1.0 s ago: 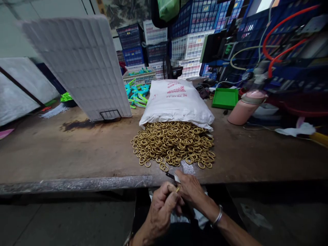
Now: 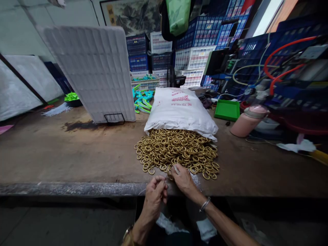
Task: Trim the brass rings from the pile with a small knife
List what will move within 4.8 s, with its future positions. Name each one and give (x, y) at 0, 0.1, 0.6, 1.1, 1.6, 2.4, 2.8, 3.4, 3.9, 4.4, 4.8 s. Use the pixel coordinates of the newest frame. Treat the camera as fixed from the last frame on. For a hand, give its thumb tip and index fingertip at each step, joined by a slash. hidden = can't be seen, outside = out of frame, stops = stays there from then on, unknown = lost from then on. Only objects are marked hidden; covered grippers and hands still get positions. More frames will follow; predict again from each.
brass ring: hidden (171, 173) (173, 178) (169, 170) (168, 171) (167, 172) (169, 173) (169, 179) (169, 181) stops
left hand: (165, 180)/(164, 179) (166, 176)/(165, 174) (170, 173)/(174, 172) (168, 174)/(171, 175) (169, 174)/(171, 178) (169, 172)/(169, 178) (169, 174)/(169, 182) (167, 176)/(165, 180) (170, 176)/(169, 178) (169, 176)/(170, 182) (169, 176)/(169, 183)
right hand: (173, 170)/(174, 174) (173, 169)/(175, 173) (172, 174)/(174, 177) (170, 168)/(174, 175) (171, 168)/(173, 175) (178, 178)/(172, 176) (178, 174)/(176, 175) (170, 173)/(173, 180) (171, 172)/(174, 185) (169, 175)/(172, 182) (170, 176)/(172, 181)

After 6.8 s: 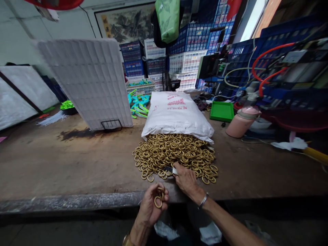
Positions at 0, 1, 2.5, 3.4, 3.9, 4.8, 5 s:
small knife with white-wrapped handle: (173, 171) (176, 182) (169, 190) (177, 166) (183, 167) (176, 182) (179, 179)
brass ring: hidden hidden hidden hidden (176, 167) (169, 188) (170, 185)
left hand: (158, 182)/(162, 187) (166, 184)/(165, 190) (163, 188)/(162, 195) (159, 188)/(162, 190) (163, 182)/(163, 187) (168, 183)/(166, 193) (168, 183)/(167, 186)
right hand: (180, 174)/(175, 170) (168, 183)/(172, 193) (179, 198)/(170, 191) (182, 170)/(179, 168) (177, 165)/(177, 171) (170, 182)/(172, 187) (171, 181)/(171, 186)

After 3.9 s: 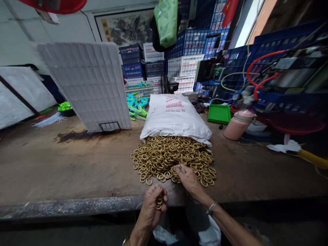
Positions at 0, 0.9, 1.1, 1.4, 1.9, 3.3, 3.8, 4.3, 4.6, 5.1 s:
small knife with white-wrapped handle: (182, 169) (174, 185) (177, 182) (178, 181) (175, 183) (175, 180) (166, 176) (171, 178) stops
brass ring: (174, 169) (167, 191) (168, 188) (169, 190) (168, 190) (164, 193) hidden hidden hidden hidden
left hand: (162, 185)/(162, 191) (167, 187)/(165, 196) (166, 186)/(166, 189) (168, 193)/(171, 187) (169, 190)/(170, 195) (162, 188)/(166, 197) (156, 187)/(159, 189) (160, 182)/(161, 183) (161, 179)/(161, 184) (167, 183)/(168, 189)
right hand: (175, 168)/(175, 173) (169, 185)/(171, 190) (169, 184)/(169, 189) (169, 185)/(168, 186) (167, 184)/(171, 192) (179, 184)/(173, 180) (172, 179)/(167, 173) (168, 177)/(166, 177) (168, 177)/(166, 179) (165, 178)/(170, 184)

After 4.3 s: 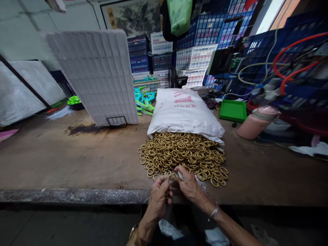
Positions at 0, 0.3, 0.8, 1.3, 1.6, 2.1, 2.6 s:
small knife with white-wrapped handle: (180, 176) (181, 177) (181, 177) (183, 178) (183, 181) (177, 185) (178, 185)
brass ring: (174, 176) (173, 178) (173, 179) (175, 182) (176, 181) (171, 184) (172, 184)
left hand: (168, 179)/(169, 180) (170, 176)/(169, 181) (177, 181)/(176, 187) (175, 182)/(176, 189) stops
right hand: (176, 174)/(174, 174) (176, 175)/(175, 176) (174, 175)/(178, 182) (175, 175)/(177, 183) (178, 180)/(178, 186) (183, 190)/(177, 185) (186, 193)/(176, 186)

